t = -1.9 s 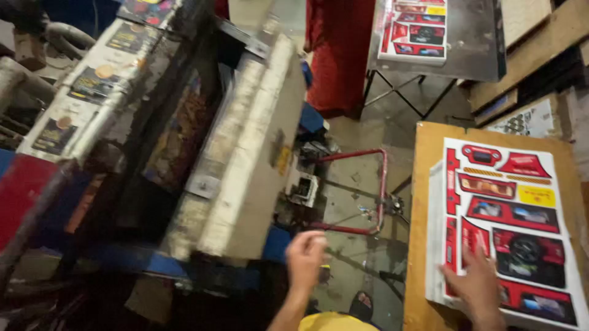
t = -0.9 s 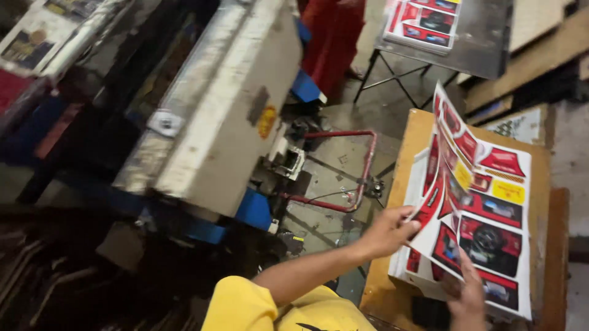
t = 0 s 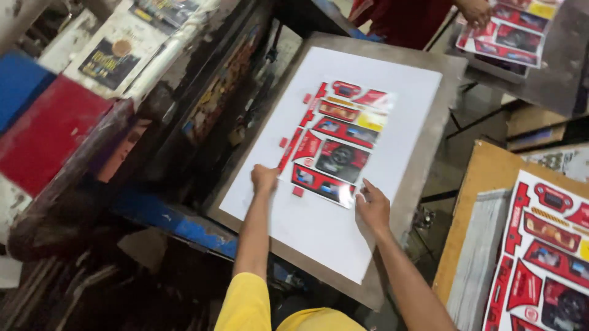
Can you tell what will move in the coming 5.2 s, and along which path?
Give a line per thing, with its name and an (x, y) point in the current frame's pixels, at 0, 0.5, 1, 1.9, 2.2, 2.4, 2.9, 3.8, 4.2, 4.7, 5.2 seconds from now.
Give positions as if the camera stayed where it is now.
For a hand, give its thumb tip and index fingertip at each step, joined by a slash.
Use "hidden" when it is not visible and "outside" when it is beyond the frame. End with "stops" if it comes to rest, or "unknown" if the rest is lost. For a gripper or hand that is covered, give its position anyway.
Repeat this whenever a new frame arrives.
red car sticker sheet: (339, 143) hidden hidden (503, 43) (503, 43) (503, 43) (503, 43) (503, 43) (503, 43) (503, 43) hidden
red car sticker sheet: (548, 271) (548, 271) (534, 278) (382, 162) (343, 141) (340, 139) (274, 124) stops
red car sticker sheet: hidden hidden hidden (547, 263) (547, 263) (547, 263) (547, 263) (564, 261) (491, 220) (343, 143) (475, 45)
left hand: (277, 171)/(271, 175) (377, 265)/(379, 266) outside (329, 203)/(335, 211) (287, 163)/(286, 168) (282, 163)/(279, 169) (346, 238)/(353, 242) outside/(561, 329) (442, 273)/(447, 272) (284, 166)/(285, 168) (279, 183)/(279, 183)
right hand: (361, 197)/(368, 180) (480, 308)/(517, 290) (511, 323)/(528, 303) (436, 234)/(431, 215) (361, 189)/(366, 175) (355, 191)/(360, 176) (483, 292)/(511, 276) outside (506, 299)/(493, 285) (357, 187)/(370, 172) (438, 245)/(445, 230)

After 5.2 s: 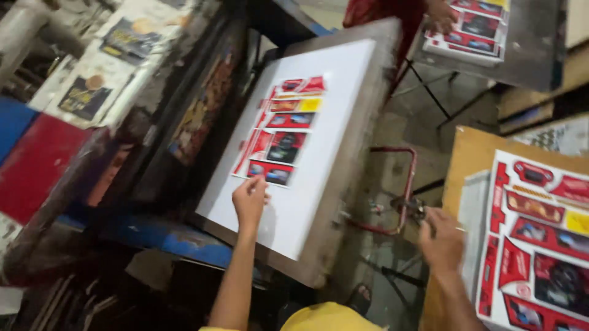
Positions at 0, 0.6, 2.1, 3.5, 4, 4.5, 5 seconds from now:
red car sticker sheet: (545, 248) (545, 248) (321, 137) hidden (459, 29) stops
red car sticker sheet: hidden hidden (499, 224) (547, 258) (435, 163) (309, 134) (471, 30)
left hand: (264, 181)/(265, 181) (469, 316)/(471, 313) (262, 165)/(261, 168) (525, 302)/(527, 297) (382, 223)/(386, 230) (263, 163)/(263, 166) (265, 190)/(265, 189)
right hand: (424, 225)/(430, 210) (477, 287)/(491, 266) (335, 179)/(340, 167) (553, 320)/(579, 311) (470, 249)/(469, 224) (336, 178)/(340, 163) (440, 226)/(448, 214)

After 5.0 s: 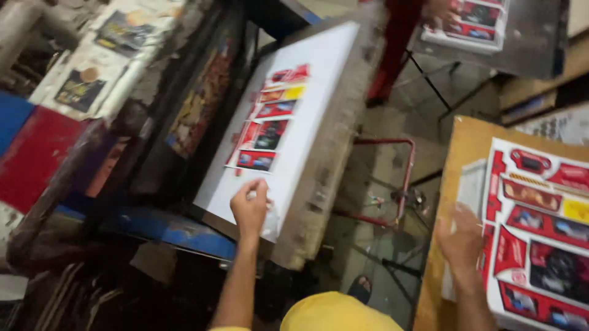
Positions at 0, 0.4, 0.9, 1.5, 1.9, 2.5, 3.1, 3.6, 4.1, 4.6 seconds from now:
red car sticker sheet: (538, 234) (538, 234) (528, 232) (427, 172) (313, 134) (284, 125) stops
red car sticker sheet: hidden hidden hidden (531, 236) (531, 236) (531, 236) (531, 236) (519, 238) (366, 132) (312, 136)
left hand: (265, 185)/(265, 185) (434, 290)/(433, 287) (504, 289)/(509, 285) (379, 218)/(384, 227) (269, 164)/(270, 168) (297, 201)/(303, 205) (465, 302)/(468, 302) (507, 277)/(508, 275) (320, 189)/(324, 196) (257, 165)/(254, 172)
right hand: (442, 221)/(450, 209) (474, 281)/(493, 259) (535, 302)/(557, 286) (469, 236)/(461, 219) (341, 173)/(348, 156) (458, 233)/(467, 220) (473, 280)/(487, 261) (547, 323)/(566, 319) (417, 206)/(414, 188) (327, 184)/(330, 171)

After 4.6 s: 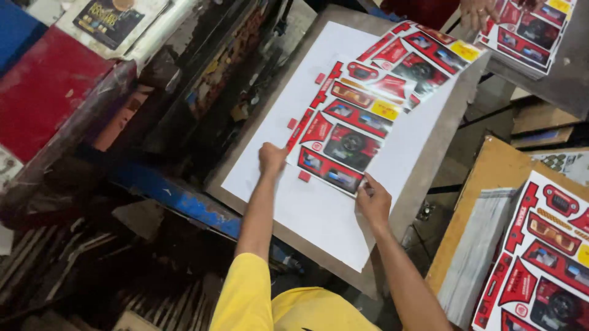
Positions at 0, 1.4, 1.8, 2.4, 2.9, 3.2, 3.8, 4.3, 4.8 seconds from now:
red car sticker sheet: (348, 129) hidden (543, 39) stops
red car sticker sheet: (548, 271) (538, 278) (452, 168) (350, 127) (543, 40) stops
red car sticker sheet: hidden hidden (549, 283) (549, 283) (549, 283) (549, 283) (563, 291) (502, 203) (360, 129)
left hand: (286, 150)/(281, 155) (537, 325)/(543, 320) (430, 246)/(432, 245) (292, 142)/(288, 146) (317, 206)/(319, 207) (446, 314)/(445, 311) outside (436, 246)/(434, 250) (298, 145)/(295, 149)
right hand: (361, 189)/(367, 174) outside (502, 284)/(498, 268) (363, 182)/(371, 169) (501, 284)/(520, 272) (499, 328)/(532, 314) outside (508, 285)/(508, 266) (369, 185)/(381, 169)

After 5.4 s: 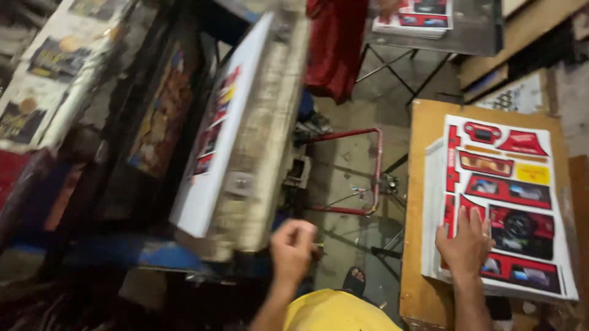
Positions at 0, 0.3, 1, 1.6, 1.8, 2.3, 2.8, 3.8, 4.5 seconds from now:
red car sticker sheet: (502, 202) (502, 202) (474, 190) (314, 113) (293, 130) (409, 10) stops
red car sticker sheet: hidden hidden hidden (489, 182) (489, 182) (489, 182) (489, 182) (453, 157) (293, 128)
left hand: (308, 224)/(310, 226) (410, 268)/(410, 270) (458, 229)/(462, 224) (260, 169)/(263, 175) (239, 164)/(237, 167) (229, 174)/(228, 175) (420, 249)/(420, 246) (429, 216)/(425, 222) (240, 164)/(239, 170)
right hand: (435, 225)/(453, 206) (439, 244)/(456, 221) (514, 268)/(525, 260) (335, 168)/(338, 152) (303, 169)/(308, 153) (379, 187)/(382, 172) (444, 231)/(455, 207) (497, 253)/(498, 233) (305, 164)/(307, 148)

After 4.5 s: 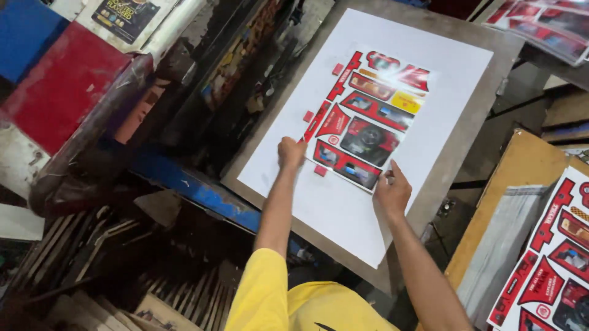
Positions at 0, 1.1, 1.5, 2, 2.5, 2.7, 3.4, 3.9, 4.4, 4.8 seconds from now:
red car sticker sheet: (366, 121) hidden hidden (554, 42) stops
red car sticker sheet: (557, 267) (567, 292) (570, 272) (433, 145) (362, 122) (348, 117) stops
red car sticker sheet: hidden hidden hidden (549, 277) (549, 277) (549, 277) (549, 277) (552, 281) (449, 148) (371, 129)
left hand: (304, 143)/(300, 148) (516, 330)/outside outside/(569, 314) (358, 182)/(358, 194) (294, 145)/(286, 150) (288, 148)/(284, 147) (481, 319)/(485, 320) (538, 318)/(548, 313) (376, 197)/(381, 206) (307, 141)/(305, 142)
right hand: (383, 176)/(392, 160) (517, 322)/(535, 308) outside/(535, 330) (459, 223)/(463, 205) (378, 178)/(385, 161) (432, 215)/(437, 200) (497, 300)/(517, 288) outside (468, 240)/(473, 220) (382, 180)/(391, 166)

